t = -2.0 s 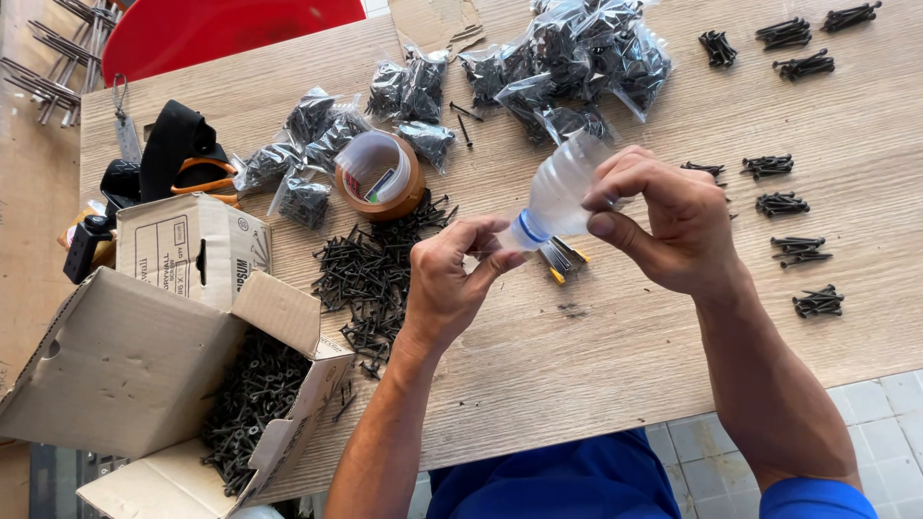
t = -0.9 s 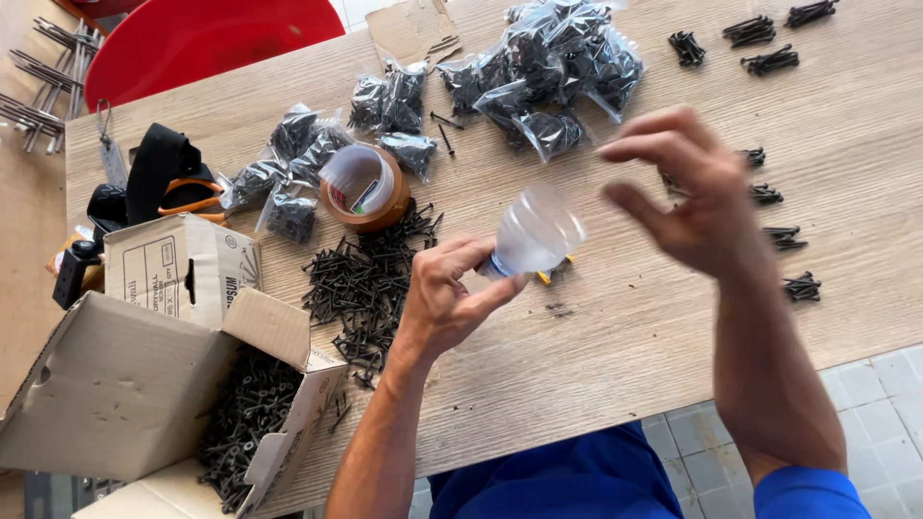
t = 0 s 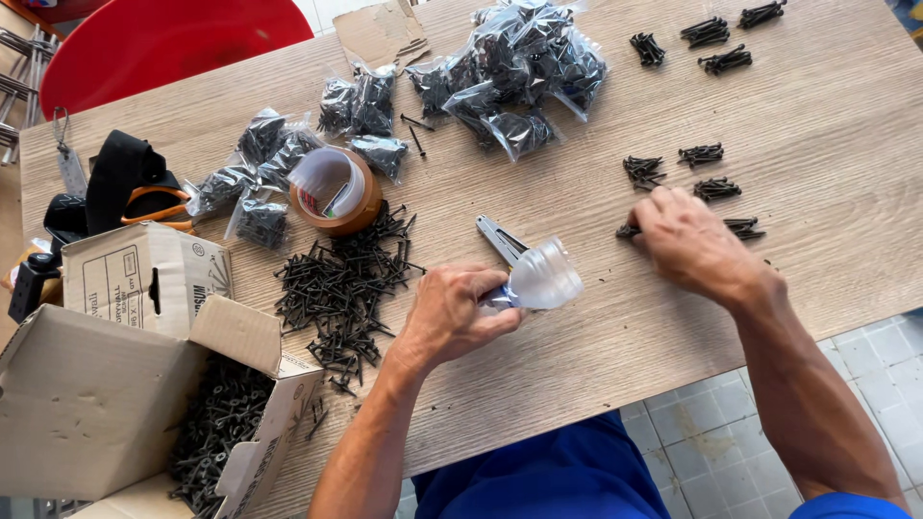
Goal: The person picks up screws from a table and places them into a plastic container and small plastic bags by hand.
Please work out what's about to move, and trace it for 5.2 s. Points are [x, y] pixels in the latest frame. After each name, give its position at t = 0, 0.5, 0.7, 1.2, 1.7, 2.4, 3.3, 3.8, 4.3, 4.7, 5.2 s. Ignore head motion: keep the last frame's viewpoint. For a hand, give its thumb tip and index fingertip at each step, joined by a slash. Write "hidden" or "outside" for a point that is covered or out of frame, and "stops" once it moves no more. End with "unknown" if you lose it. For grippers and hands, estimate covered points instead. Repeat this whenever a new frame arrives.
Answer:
clear plastic bottle-top funnel: [539, 278] [542, 278] [541, 277] [538, 266] [513, 260] [511, 259] [475, 237] [515, 263] [576, 312] [583, 314] [563, 298]
small clear plastic bag: hidden hidden hidden [474, 314] [446, 334] [443, 338] [456, 305] [453, 319] [503, 325] [521, 329] [500, 352]
bunch of black screws: [632, 231] [610, 245] [574, 268] hidden hidden hidden hidden hidden hidden hidden hidden
bunch of black screws: [643, 173] [643, 173] [643, 173] [643, 173] [605, 198] [558, 217] hidden hidden hidden hidden hidden
bunch of black screws: [756, 276] [756, 276] [756, 276] [756, 276] [756, 276] [756, 276] [756, 276] [756, 276] [756, 276] [705, 276] [615, 271]
left hand: [524, 309]/[505, 301] [526, 315]/[515, 290] [529, 309]/[523, 279] [520, 308]/[528, 274] [500, 305]/[495, 285] [501, 298]/[500, 269] [467, 307]/[471, 278] [500, 310]/[499, 272] [551, 352]/[552, 325] [567, 346]/[555, 328] [548, 334]/[540, 319]
right hand: [646, 236]/[645, 239] [612, 256]/[620, 244] [579, 275]/[579, 263] [649, 185]/[644, 151] [607, 217]/[615, 195] [562, 239]/[566, 222] [573, 231]/[580, 216] [559, 239]/[558, 229] [769, 301]/[755, 263] [695, 291]/[712, 288] [613, 284]/[631, 270]

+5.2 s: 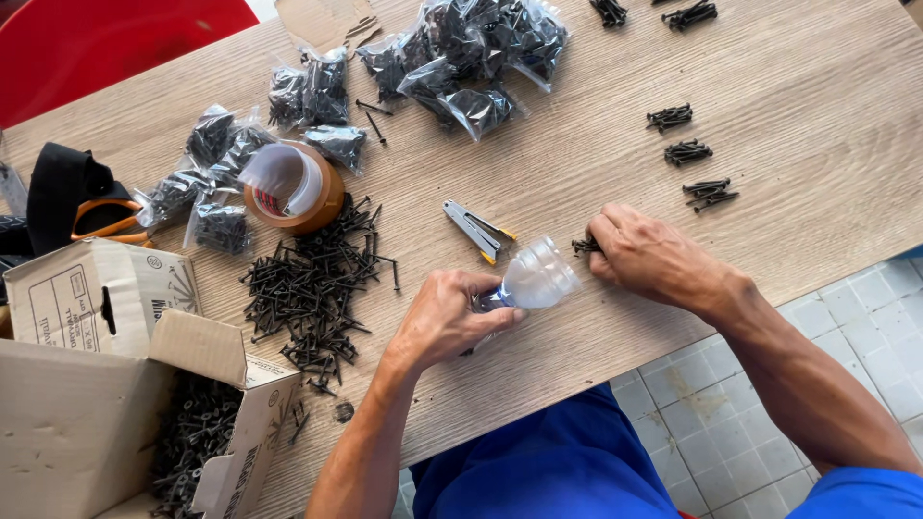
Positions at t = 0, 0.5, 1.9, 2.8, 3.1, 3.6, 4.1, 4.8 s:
clear plastic bottle-top funnel: [535, 277] [536, 281] [529, 254] [525, 280] [519, 271] [514, 262] [508, 275] [518, 283]
small clear plastic bag: [475, 337] [468, 336] [457, 295] [459, 340] [464, 336] [460, 331] [456, 315] [450, 333]
bunch of black screws: [587, 245] [544, 286] hidden hidden hidden hidden hidden hidden
bunch of black screws: [710, 193] [710, 193] [710, 193] [671, 201] [594, 216] [558, 242] [498, 281] hidden
bunch of black screws: [687, 151] [687, 151] [687, 151] [687, 151] [687, 151] [687, 151] [687, 151] [664, 163]
left hand: [521, 315]/[514, 300] [520, 319]/[520, 283] [511, 305]/[508, 263] [511, 320]/[506, 296] [510, 310]/[498, 295] [502, 304]/[495, 284] [490, 316]/[497, 276] [495, 330]/[473, 331]
right hand: [589, 258]/[606, 242] [559, 286]/[560, 267] [589, 250]/[572, 233] [665, 220]/[672, 213] [597, 233]/[615, 219] [559, 251]/[561, 234] [556, 227]/[552, 203] [622, 187]/[622, 166]

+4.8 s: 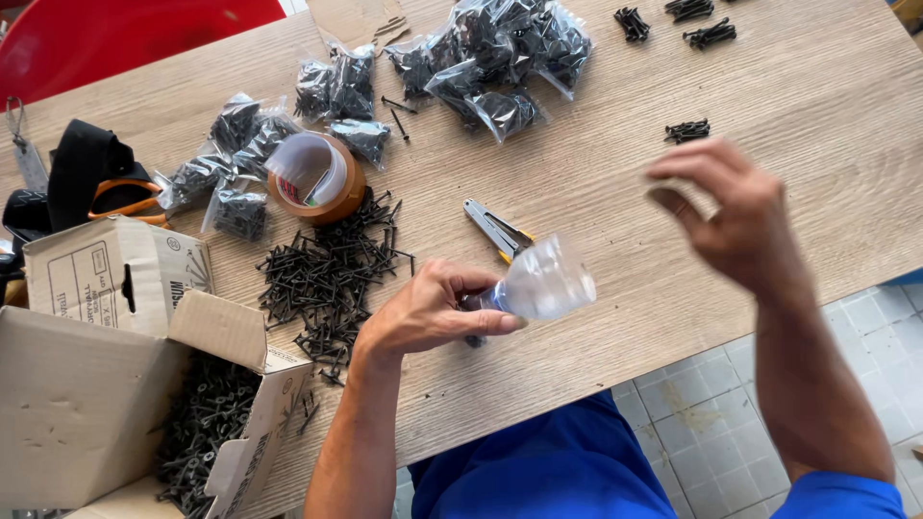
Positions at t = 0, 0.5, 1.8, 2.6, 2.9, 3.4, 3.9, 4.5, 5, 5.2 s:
clear plastic bottle-top funnel: [544, 283] [524, 267] [480, 252] [477, 229] [506, 122] [503, 141] stops
small clear plastic bag: [473, 329] [459, 334] hidden [439, 267] [450, 263] [443, 258] [447, 251] [450, 240] stops
bunch of black screws: [679, 178] [665, 185] [471, 263] hidden hidden hidden hidden hidden hidden hidden
left hand: [519, 328]/[495, 329] [510, 305]/[469, 316] [477, 298]/[479, 256] [472, 281]/[477, 248] [451, 248]/[466, 234] [444, 227]/[457, 221] [440, 224]/[442, 225] [416, 212]/[412, 209] [444, 221]/[442, 218] [444, 217]/[444, 214]
right hand: [646, 196]/[647, 176] [663, 195]/[670, 198] [536, 255]/[539, 245] [498, 278]/[497, 251] [499, 158]/[512, 141] [467, 242]/[459, 202] [463, 218]/[463, 214] [457, 235]/[453, 205] [465, 221]/[468, 213] [465, 220]/[466, 208]

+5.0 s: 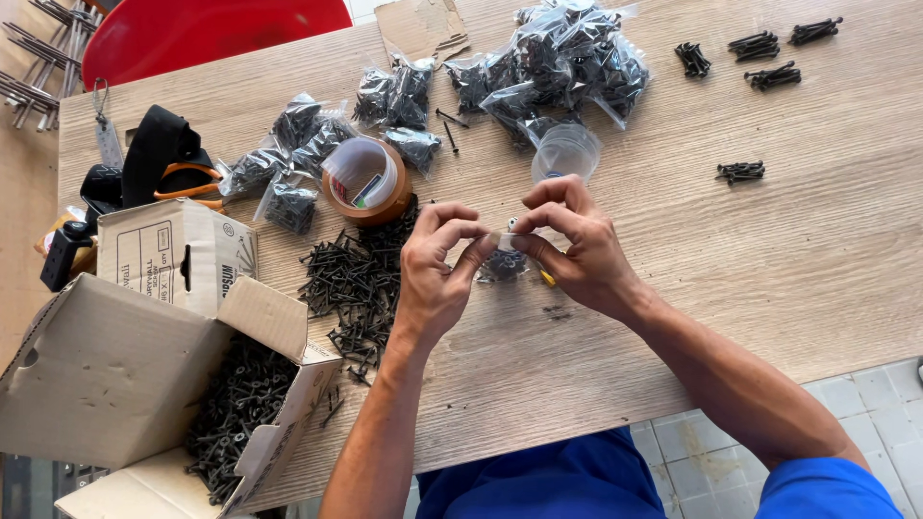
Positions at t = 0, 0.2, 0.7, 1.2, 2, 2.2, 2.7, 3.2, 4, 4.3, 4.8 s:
grey and yellow stapler: [542, 262] [542, 262] [542, 262] [542, 262] [538, 253] [539, 222] [528, 234] [529, 229] [522, 232] [555, 232] [556, 262]
left hand: [494, 235]/[492, 232] [494, 231]/[495, 227] [478, 228]/[466, 216] [506, 254]/[494, 233] [485, 239]/[485, 235] [485, 237]/[485, 235] [492, 235]/[492, 235] [500, 239]/[500, 238] [527, 264]/[510, 233] [509, 243]/[503, 240] [474, 218]/[478, 219]
right hand: [513, 237]/[518, 229] [513, 236]/[516, 224] [503, 258]/[505, 237] [509, 246]/[513, 241] [541, 271]/[554, 253] [551, 251]/[550, 231] [528, 253]/[527, 217] [522, 252]/[524, 228] [533, 242]/[530, 218] [557, 257]/[563, 226] [517, 303]/[518, 225]

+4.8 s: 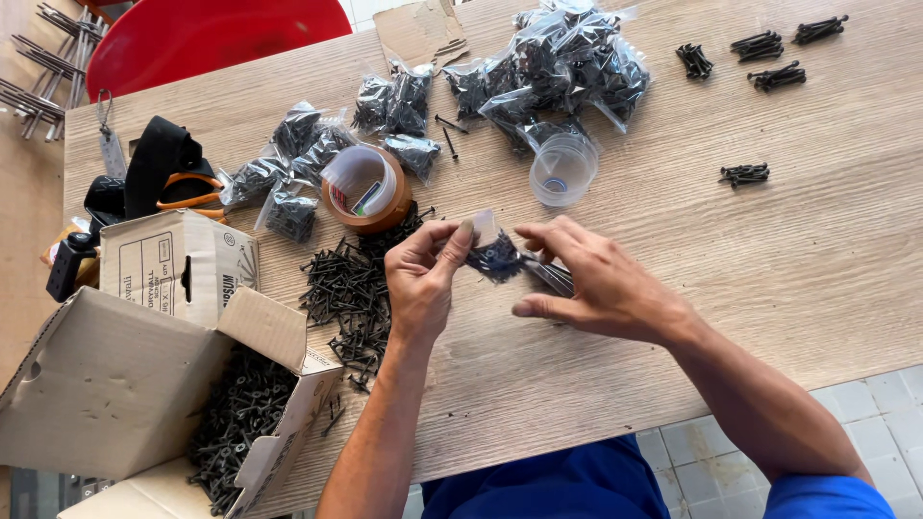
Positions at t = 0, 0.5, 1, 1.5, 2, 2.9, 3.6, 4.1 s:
small clear plastic bag: [493, 251] [518, 246] [541, 257] [534, 257] [530, 270] [586, 66] [574, 70] [574, 70]
grey and yellow stapler: [549, 274] [555, 295] stops
left hand: [472, 226]/[476, 226] [529, 271]/[516, 239] [541, 299]/[534, 253] [543, 294]/[534, 250] [534, 297]/[516, 239] [450, 241]/[441, 200] [343, 202]/[321, 200] [375, 205]/[370, 201]
right hand: [516, 311]/[516, 232] [543, 248]/[547, 191] [542, 281]/[547, 212] [541, 267]/[541, 227] [540, 288]/[533, 256] [603, 92]/[617, 67] [509, 217]/[503, 204] [465, 295]/[439, 285]

